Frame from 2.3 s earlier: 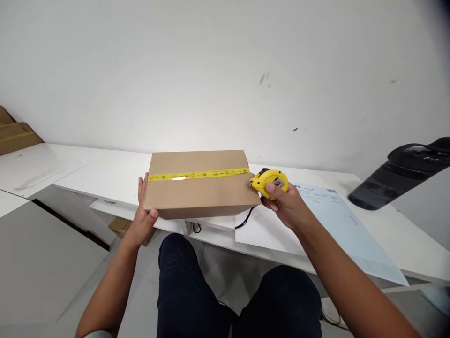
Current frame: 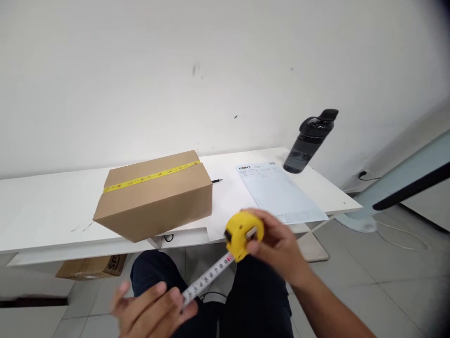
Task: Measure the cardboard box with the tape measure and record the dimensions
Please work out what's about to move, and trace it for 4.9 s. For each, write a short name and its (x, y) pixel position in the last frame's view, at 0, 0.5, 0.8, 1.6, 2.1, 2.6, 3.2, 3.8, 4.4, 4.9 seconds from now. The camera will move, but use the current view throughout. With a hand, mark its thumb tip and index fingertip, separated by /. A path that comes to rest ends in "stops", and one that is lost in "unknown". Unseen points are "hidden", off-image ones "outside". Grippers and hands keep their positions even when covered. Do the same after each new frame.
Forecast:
yellow tape measure: (243, 234) (222, 273) (251, 242) (214, 223) (215, 223) (214, 223) (214, 223) (214, 223) (212, 222) (211, 229)
red and black pen: (214, 181) (214, 181) (209, 180) (226, 190) (224, 192) (224, 191) (225, 191) (225, 189) (224, 190) (217, 195)
left hand: (172, 287)/(176, 297) (234, 291)/(222, 245) (259, 258)/(254, 225) (222, 233)/(218, 215) (223, 234)/(218, 214) (224, 234)/(219, 214) (224, 233)/(219, 213) (223, 234)/(219, 214) (222, 233)/(218, 213) (219, 240)/(216, 216)
right hand: (243, 242)/(239, 213) (232, 271)/(220, 257) (219, 180)/(217, 178) (209, 188)/(212, 200) (208, 194)/(212, 204) (208, 193)/(215, 203) (208, 193)/(217, 202) (210, 191)/(218, 200) (211, 191)/(220, 200) (219, 192)/(214, 184)

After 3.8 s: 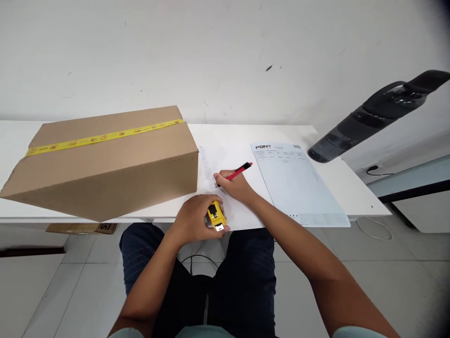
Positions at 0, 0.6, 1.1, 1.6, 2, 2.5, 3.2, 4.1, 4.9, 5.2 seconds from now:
cardboard box with yellow tape: (109, 162) (109, 162) (109, 162) (109, 162) (109, 162) (109, 162) (109, 162) (109, 162) (118, 176) (116, 171)
yellow tape measure: (216, 215) (213, 214) (212, 224) (166, 269) (211, 176) (206, 128) (217, 135) (169, 184) (149, 169) (174, 162)
red and black pen: (235, 174) (232, 174) (220, 177) (201, 170) stops
left hand: (226, 230)/(223, 205) (224, 228)/(222, 203) (221, 238)/(221, 211) (180, 277)/(151, 261) (34, 234)/(15, 235) outside outside (127, 127)/(117, 130) (131, 127)/(121, 130) (116, 113)/(105, 117)
right hand: (214, 174)/(223, 186) (215, 174)/(225, 186) (225, 175)/(219, 163) (164, 298)/(164, 236) (206, 196)/(219, 151) (209, 137)/(212, 106) (212, 146)/(219, 120) (152, 203)/(145, 170) (142, 183)/(127, 146) (161, 178)/(173, 139)

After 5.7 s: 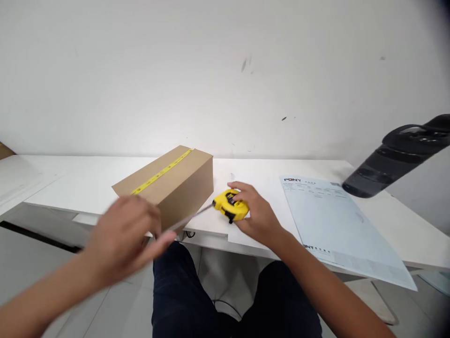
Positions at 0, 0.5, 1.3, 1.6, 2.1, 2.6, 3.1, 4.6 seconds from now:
cardboard box with yellow tape: (169, 188) (169, 188) (153, 198) (164, 191) (170, 193) stops
yellow tape measure: (231, 205) (215, 291) (231, 199) (235, 214) (229, 232) (208, 272) (270, 205) (245, 304)
left hand: (173, 233)/(161, 236) (208, 301)/(192, 284) (115, 210)/(120, 207) (120, 200)/(127, 197) (159, 227)/(151, 208) (169, 293)/(186, 287) (88, 191)/(94, 182) unknown
right hand: (232, 211)/(231, 203) (218, 294)/(215, 280) (225, 195)/(217, 196) (223, 217)/(224, 214) (219, 249)/(224, 228) (196, 309)/(198, 252) (266, 217)/(275, 189) (246, 325)/(257, 297)

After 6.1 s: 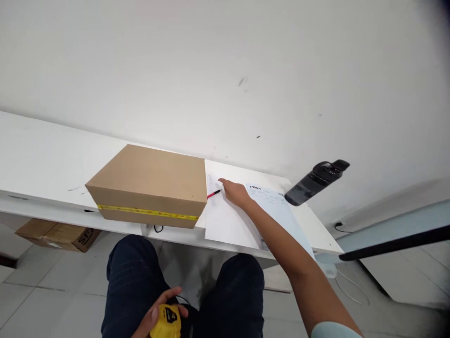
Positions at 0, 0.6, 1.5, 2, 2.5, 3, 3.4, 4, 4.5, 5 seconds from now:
yellow tape measure: hidden (202, 278) (203, 249) stops
red and black pen: (213, 193) (240, 197) (235, 196) (235, 197) (236, 197) (237, 197) (237, 197) (238, 197) (236, 201) (216, 188)
right hand: (225, 188)/(217, 181) (224, 190)/(219, 194) (217, 195)/(224, 205) (218, 195)/(226, 204) (219, 196)/(228, 204) (221, 195)/(227, 204) (222, 194)/(230, 203) (224, 193)/(231, 202) (221, 191)/(221, 200) (226, 193)/(226, 183)

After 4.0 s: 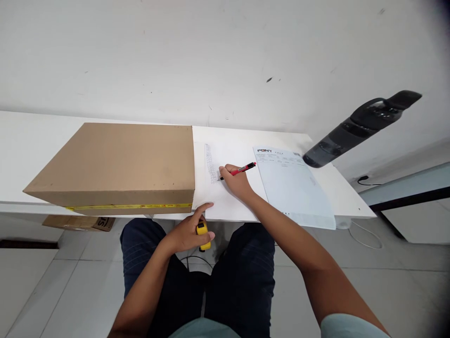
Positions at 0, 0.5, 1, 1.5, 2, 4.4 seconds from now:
yellow tape measure: (203, 234) (204, 235) (205, 236) (207, 234) (214, 232) (222, 187)
red and black pen: (238, 171) (236, 175) (211, 162) (210, 163) (218, 160) (218, 160)
left hand: (212, 235)/(211, 205) (213, 235)/(211, 205) (214, 235)/(210, 204) (216, 232)/(208, 200) (223, 231)/(213, 197) (232, 185)/(220, 170)
right hand: (221, 168)/(230, 178) (217, 167)/(218, 176) (224, 167)/(224, 154) (225, 162)/(223, 159) (264, 314)/(264, 309) unknown

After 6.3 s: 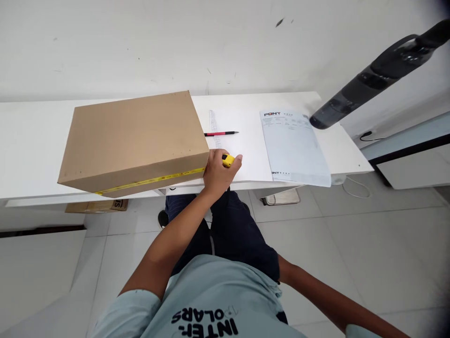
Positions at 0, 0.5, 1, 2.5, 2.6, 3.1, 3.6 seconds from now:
small black device with screen: hidden hidden (273, 221) (242, 205) (242, 203) (241, 205) (244, 217)
left hand: (238, 158)/(228, 158) (237, 157)/(228, 155) (230, 142)/(226, 149) (250, 217)/(248, 192) (250, 216)/(248, 191) (251, 221)/(240, 181) (266, 237)/(260, 191)

